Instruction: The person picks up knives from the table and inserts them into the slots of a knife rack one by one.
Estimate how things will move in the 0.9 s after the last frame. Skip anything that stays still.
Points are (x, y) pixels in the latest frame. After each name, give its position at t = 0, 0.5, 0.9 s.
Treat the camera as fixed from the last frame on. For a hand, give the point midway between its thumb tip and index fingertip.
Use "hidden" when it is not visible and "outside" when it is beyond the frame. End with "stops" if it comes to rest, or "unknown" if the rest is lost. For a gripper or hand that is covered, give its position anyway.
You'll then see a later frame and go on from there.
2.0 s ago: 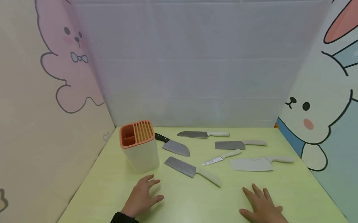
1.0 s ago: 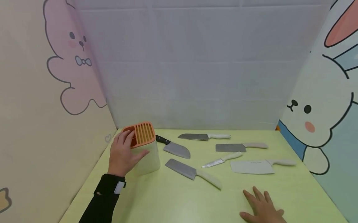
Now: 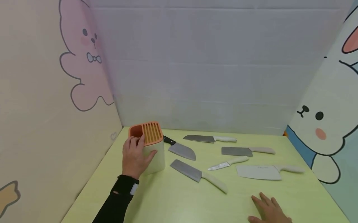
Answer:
right hand: (250, 206) (247, 203) (218, 172)

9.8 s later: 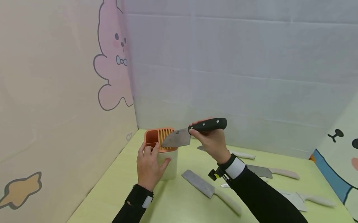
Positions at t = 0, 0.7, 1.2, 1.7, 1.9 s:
black-handled knife: (187, 134) (172, 125) (165, 125) stops
right hand: (193, 129) (169, 121) (159, 122) (158, 125) (158, 129)

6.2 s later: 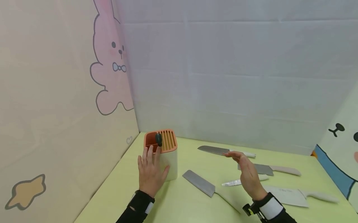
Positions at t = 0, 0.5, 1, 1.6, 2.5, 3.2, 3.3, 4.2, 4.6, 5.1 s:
cream-handled narrow cleaver: (210, 188) (210, 188) (210, 188) (210, 188) (210, 188) (210, 188) (210, 188) (210, 188) (210, 187) (210, 179)
right hand: (234, 156) (243, 162) (226, 184) (223, 198) (226, 201) (226, 203) (227, 204) (228, 205) (229, 200) (228, 186)

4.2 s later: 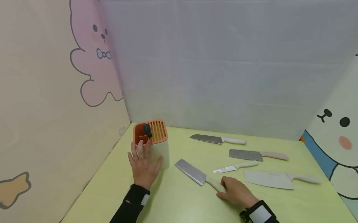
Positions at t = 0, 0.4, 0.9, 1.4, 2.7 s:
cream-handled narrow cleaver: (201, 177) (202, 176) (202, 169) (204, 165) (204, 162)
right hand: (219, 192) (220, 188) (219, 174) (220, 166) (215, 162)

